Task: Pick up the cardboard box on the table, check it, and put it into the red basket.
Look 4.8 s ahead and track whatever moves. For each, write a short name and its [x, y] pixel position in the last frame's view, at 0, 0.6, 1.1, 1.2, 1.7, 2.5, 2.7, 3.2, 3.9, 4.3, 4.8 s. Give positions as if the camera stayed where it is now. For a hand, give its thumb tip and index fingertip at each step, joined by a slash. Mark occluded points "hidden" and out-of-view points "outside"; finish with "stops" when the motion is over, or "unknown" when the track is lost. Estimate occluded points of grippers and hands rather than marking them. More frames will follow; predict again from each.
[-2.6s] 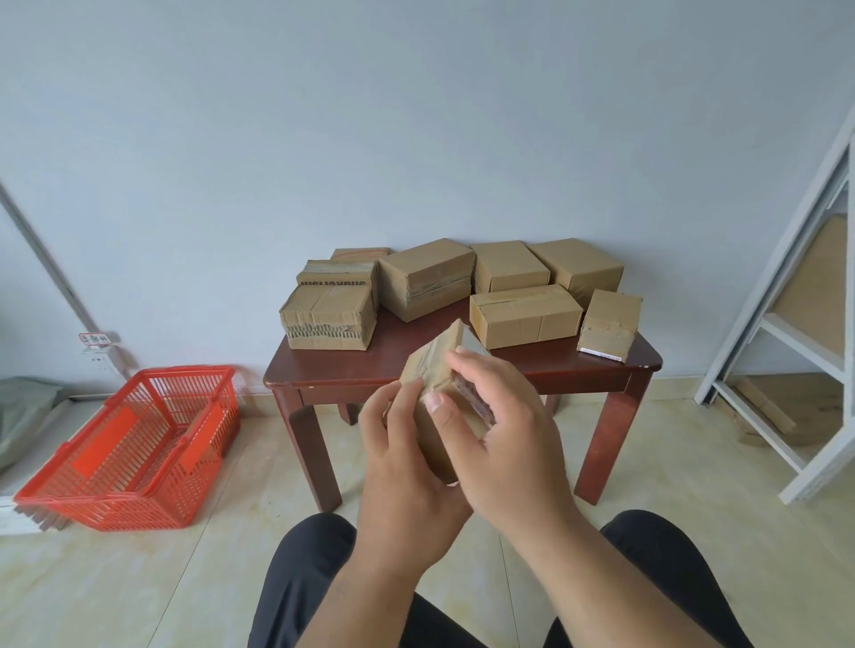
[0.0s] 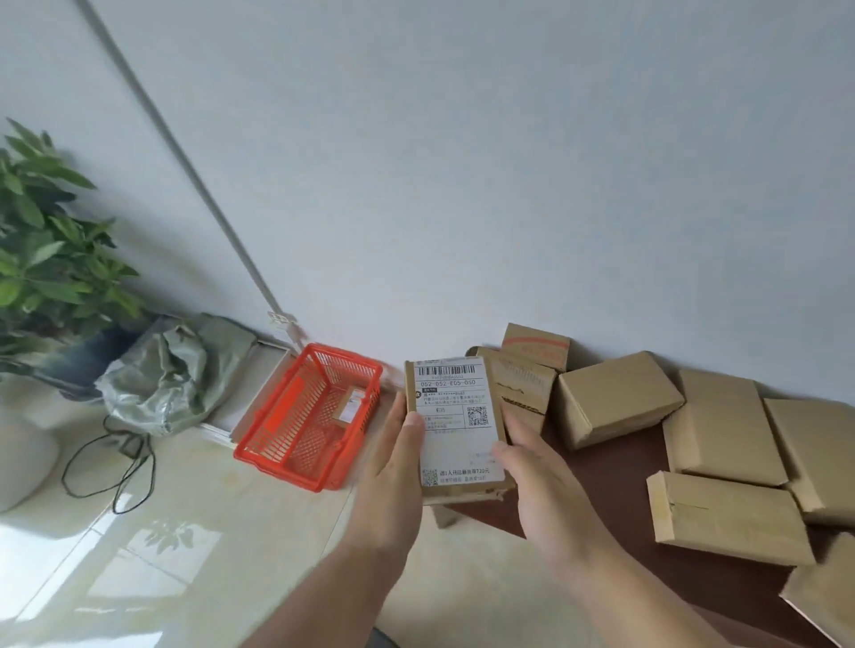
small cardboard box with barcode label: [456, 426] [203, 349] [233, 326] [242, 325] [274, 352] [308, 420] [320, 429] [333, 437] hidden hidden [333, 438]
left hand: [417, 409]/[419, 381] [187, 342]/[199, 319] [215, 323]/[229, 311] [225, 322]/[237, 311] [263, 353]/[269, 350] [296, 429]/[300, 418] [307, 438]/[312, 428] [321, 449]/[327, 440] [315, 326]/[314, 318] [303, 299]/[307, 287] [355, 320]/[365, 303]
right hand: [488, 361]/[459, 312] [246, 375]/[232, 337] [261, 352]/[257, 325] [269, 350]/[264, 324] [292, 371]/[286, 346] [316, 434]/[319, 426] [323, 441]/[328, 434] [324, 450]/[337, 444] [336, 327]/[330, 325] [349, 314]/[370, 331] [433, 371]/[435, 360]

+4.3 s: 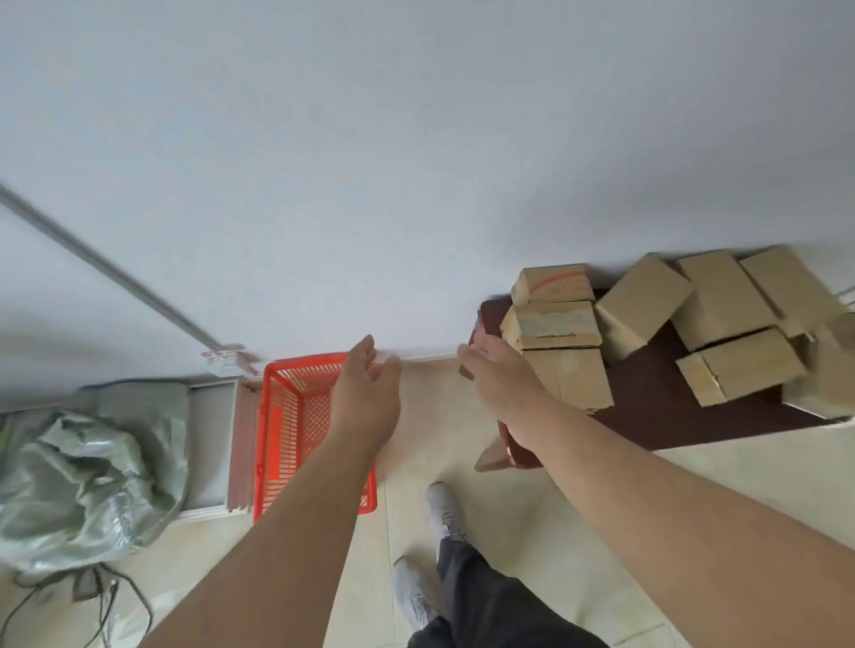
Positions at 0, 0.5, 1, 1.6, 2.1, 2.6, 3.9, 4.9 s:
creased cardboard box with handwritten label: [572, 378] [572, 378] [572, 378] [572, 378] [572, 378] [561, 381] outside outside
left hand: [392, 352]/[367, 330] [541, 364]/[509, 333] [695, 363]/[660, 341] [682, 389]/[647, 376] [595, 427]/[560, 424] [540, 390]/[515, 393] outside outside/[850, 588]
right hand: [463, 348]/[474, 352] [666, 388]/[651, 372] [816, 369]/[796, 363] [817, 378]/[802, 370] [738, 384]/[721, 375] [623, 376]/[595, 370] outside outside

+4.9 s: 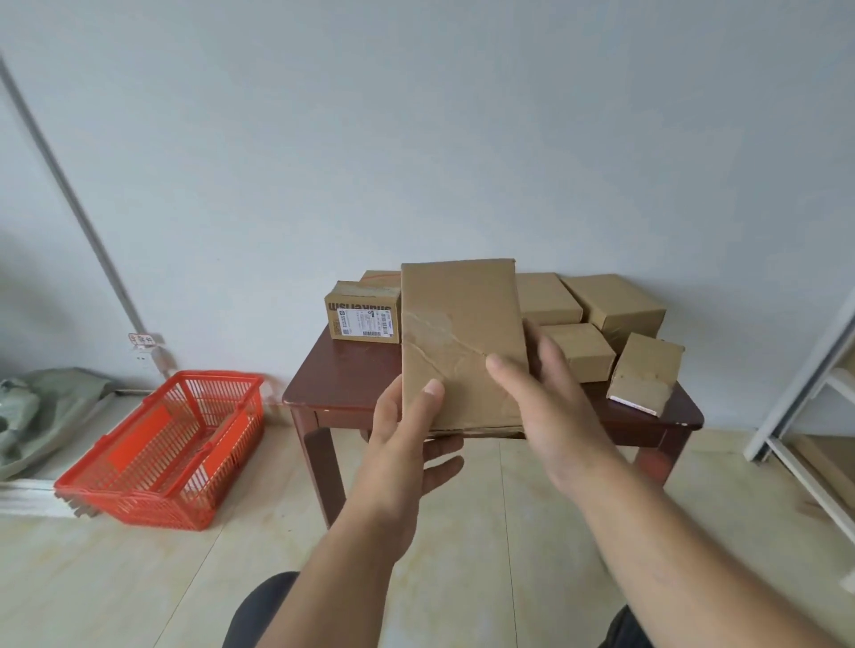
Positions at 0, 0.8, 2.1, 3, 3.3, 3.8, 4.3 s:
creased cardboard box with handwritten label: [462, 347] [475, 377] [481, 356] [476, 375] [477, 386] [475, 392] [476, 396]
left hand: [436, 385]/[429, 374] [476, 449]/[438, 389] [470, 370]/[445, 365] [466, 362]/[455, 361] [470, 363]/[443, 373] [462, 355]/[444, 352] [461, 358]/[437, 365]
right hand: [488, 361]/[498, 322] [486, 452]/[506, 381] [493, 377]/[518, 360] [481, 367]/[503, 362] [485, 363]/[508, 372] [482, 355]/[504, 346] [483, 357]/[503, 364]

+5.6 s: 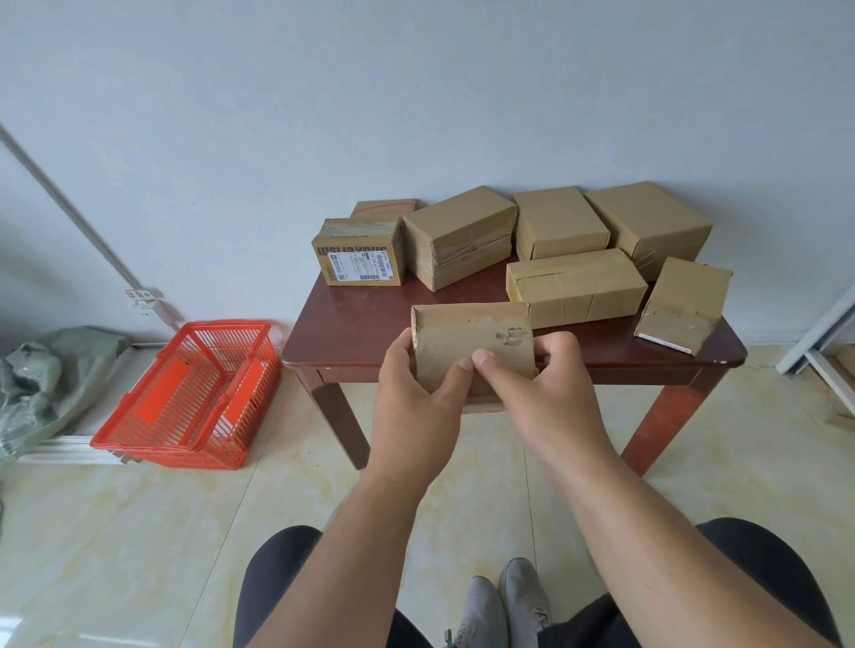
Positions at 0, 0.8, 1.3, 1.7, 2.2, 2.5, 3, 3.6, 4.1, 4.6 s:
creased cardboard box with handwritten label: [473, 350] [472, 365] [472, 376] [464, 372] [456, 340] [449, 332] [470, 325] [473, 341] [476, 355] [476, 381]
left hand: [466, 361]/[443, 333] [458, 358]/[424, 337] [457, 352]/[425, 338] [450, 344]/[419, 335] [445, 368]/[404, 332] [439, 358]/[388, 321] [459, 350]/[422, 316] [460, 344]/[443, 322] [466, 358]/[433, 334] [465, 357]/[431, 335]
right hand: [480, 355]/[518, 352] [481, 342]/[509, 336] [478, 333]/[514, 336] [468, 349]/[508, 347] [460, 363]/[488, 317] [453, 356]/[486, 322] [479, 347]/[513, 331] [468, 351]/[502, 327] [481, 338]/[511, 339] [482, 342]/[514, 354]

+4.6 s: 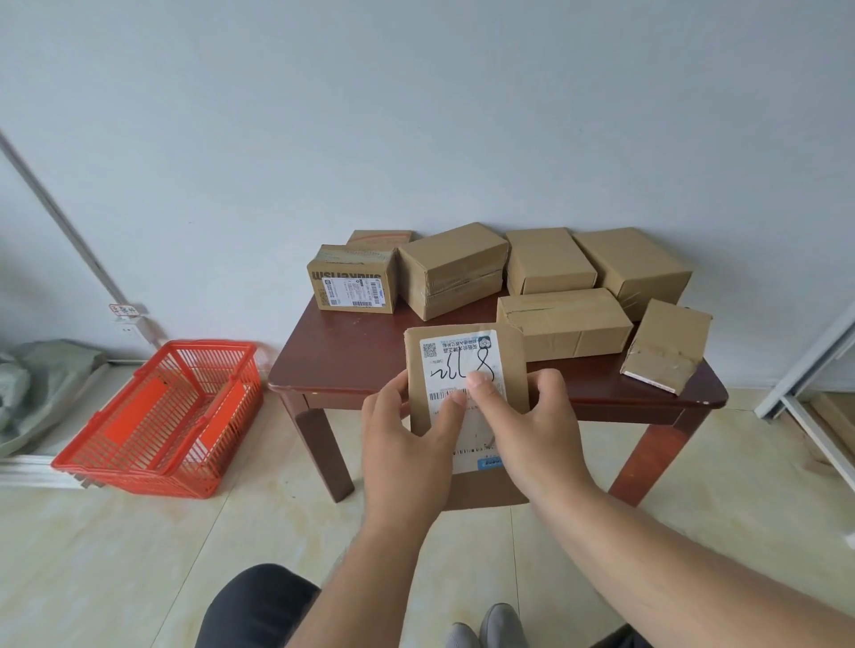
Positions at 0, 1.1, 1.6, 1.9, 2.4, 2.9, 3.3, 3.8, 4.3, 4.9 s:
creased cardboard box with handwritten label: [468, 412] [467, 422] [464, 402] [462, 396] [465, 408] [467, 422] [472, 431] [471, 416] [475, 401] [468, 409]
left hand: [458, 386]/[425, 363] [453, 392]/[436, 358] [442, 410]/[421, 382] [450, 380]/[420, 356] [457, 396]/[422, 386] [461, 395]/[424, 371] [464, 404]/[428, 381] [462, 415]/[435, 389] [465, 432]/[419, 382] [468, 429]/[432, 407]
right hand: [475, 372]/[506, 386] [488, 368]/[506, 390] [475, 415]/[501, 401] [469, 406]/[501, 390] [476, 407]/[511, 407] [479, 398]/[508, 399] [487, 388]/[516, 400] [498, 395]/[517, 404] [483, 413]/[505, 380] [478, 425]/[508, 410]

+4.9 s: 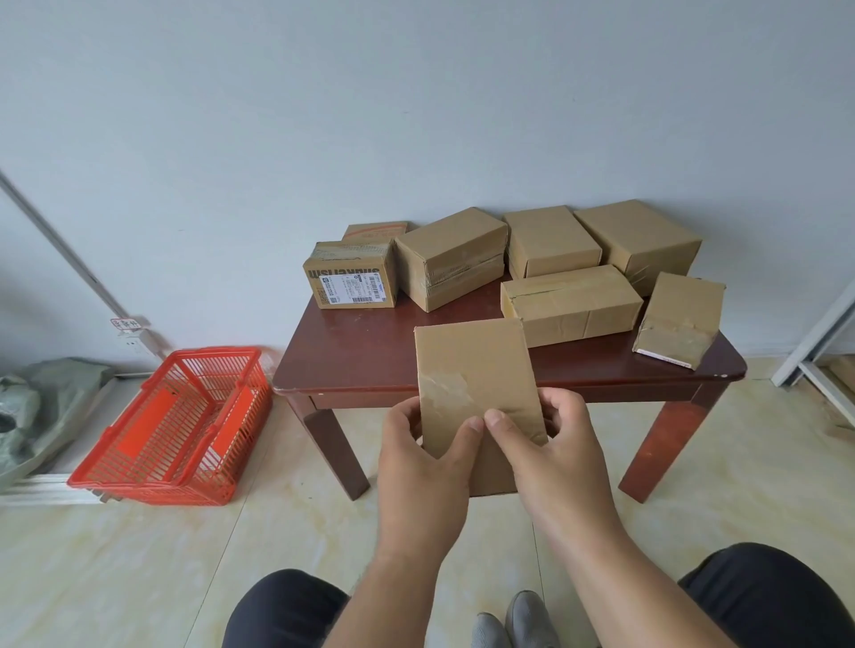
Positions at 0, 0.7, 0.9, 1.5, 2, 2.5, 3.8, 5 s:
creased cardboard box with handwritten label: [478, 401] [480, 429] [485, 436] [476, 443] [476, 435] [473, 412] [480, 433] [442, 393]
left hand: [479, 421]/[440, 401] [473, 411]/[441, 409] [477, 417]/[433, 388] [466, 401]/[432, 384] [471, 396]/[434, 374] [457, 413]/[430, 405] [463, 412]/[437, 405] [492, 452]/[479, 402]
right hand: [489, 416]/[520, 399] [490, 413]/[508, 406] [495, 401]/[519, 406] [485, 410]/[511, 407] [492, 404]/[510, 420] [484, 429]/[506, 422] [490, 417]/[525, 410] [486, 418]/[476, 436]

